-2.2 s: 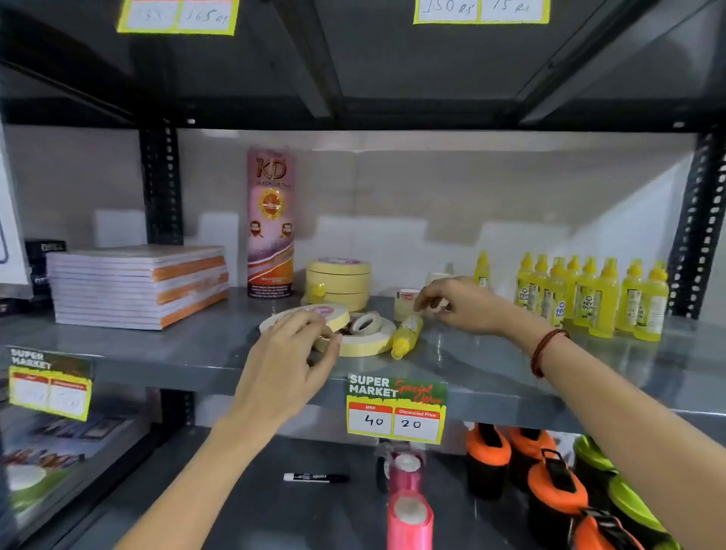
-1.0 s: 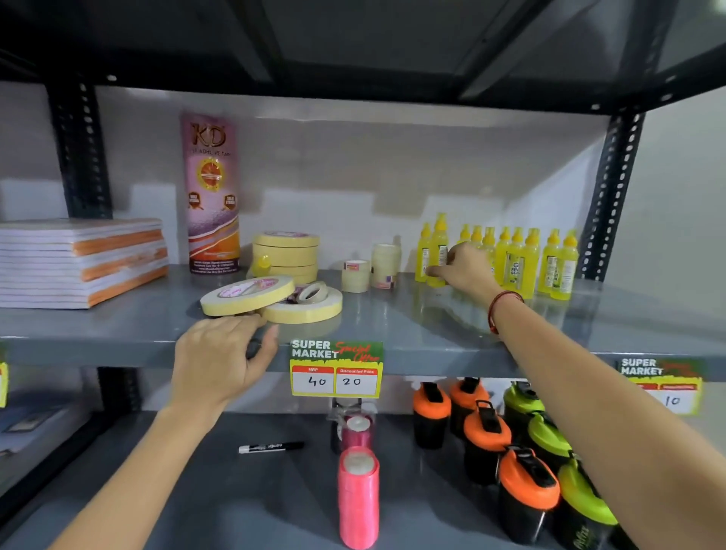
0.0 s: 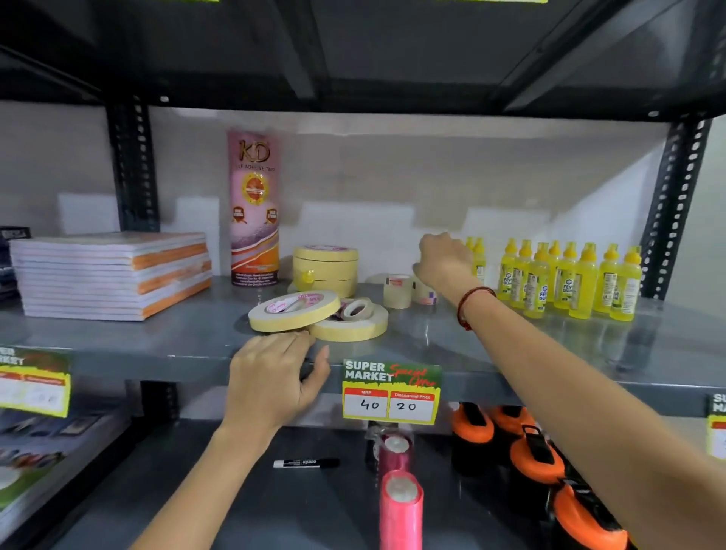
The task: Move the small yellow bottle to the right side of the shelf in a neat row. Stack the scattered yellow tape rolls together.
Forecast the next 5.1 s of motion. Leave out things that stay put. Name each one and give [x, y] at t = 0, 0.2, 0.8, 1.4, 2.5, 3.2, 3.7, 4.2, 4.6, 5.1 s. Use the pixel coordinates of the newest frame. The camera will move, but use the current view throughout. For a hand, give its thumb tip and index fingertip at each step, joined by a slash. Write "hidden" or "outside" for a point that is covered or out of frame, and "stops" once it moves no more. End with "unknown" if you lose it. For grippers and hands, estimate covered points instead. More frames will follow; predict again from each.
small yellow bottle: [304, 280] [304, 273] [347, 249] [481, 271] [501, 266] [496, 279] stops
yellow tape roll: [294, 311] [294, 311] [294, 311] [294, 311] [294, 311] [283, 302] [323, 233] [318, 249] [319, 249] [324, 247]
left hand: [319, 341]/[304, 350] [317, 339]/[304, 354] [314, 341]/[302, 357] [315, 340]/[301, 363] [314, 340]/[301, 363] [315, 340]/[297, 366] [314, 342]/[301, 356] [314, 342]/[299, 360] stops
right hand: [425, 266]/[426, 258] [299, 282]/[312, 266] [351, 226]/[359, 233] [455, 270]/[476, 262] [481, 282]/[501, 273] [290, 317]/[298, 309] [317, 241]/[327, 244] [302, 248]/[314, 245] [304, 251]/[316, 238] [321, 338]/[335, 327]

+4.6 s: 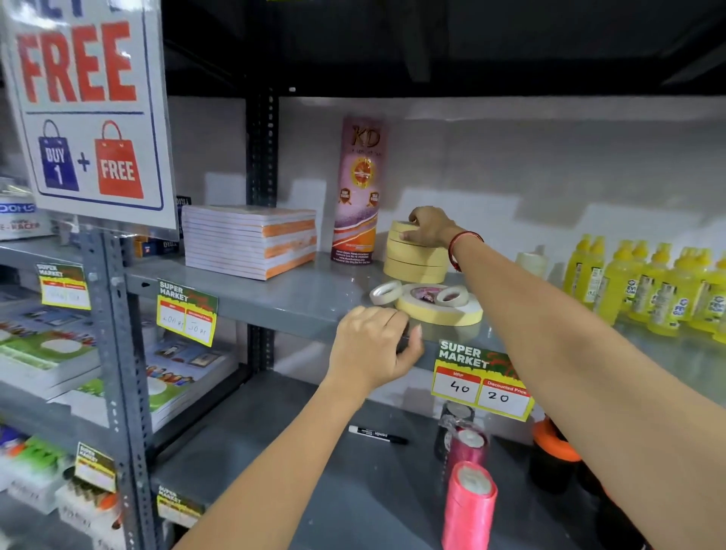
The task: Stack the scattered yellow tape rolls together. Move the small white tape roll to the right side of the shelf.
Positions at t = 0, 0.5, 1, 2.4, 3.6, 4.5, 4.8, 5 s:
yellow tape roll: [440, 306] [440, 307] [448, 195] [427, 221] stops
small white tape roll: [453, 296] [453, 296] [453, 296] [453, 296] [453, 296] [511, 265] [507, 266] [506, 269]
small white tape roll: [386, 293] [386, 293] [386, 293] [386, 293] [498, 268] stops
right hand: [401, 234]/[413, 223] [414, 317]/[428, 310] [427, 202]/[448, 203] [384, 267]/[397, 256] [480, 267]/[502, 269] [489, 248]/[506, 246] [485, 257]/[506, 253] [481, 259]/[505, 257]

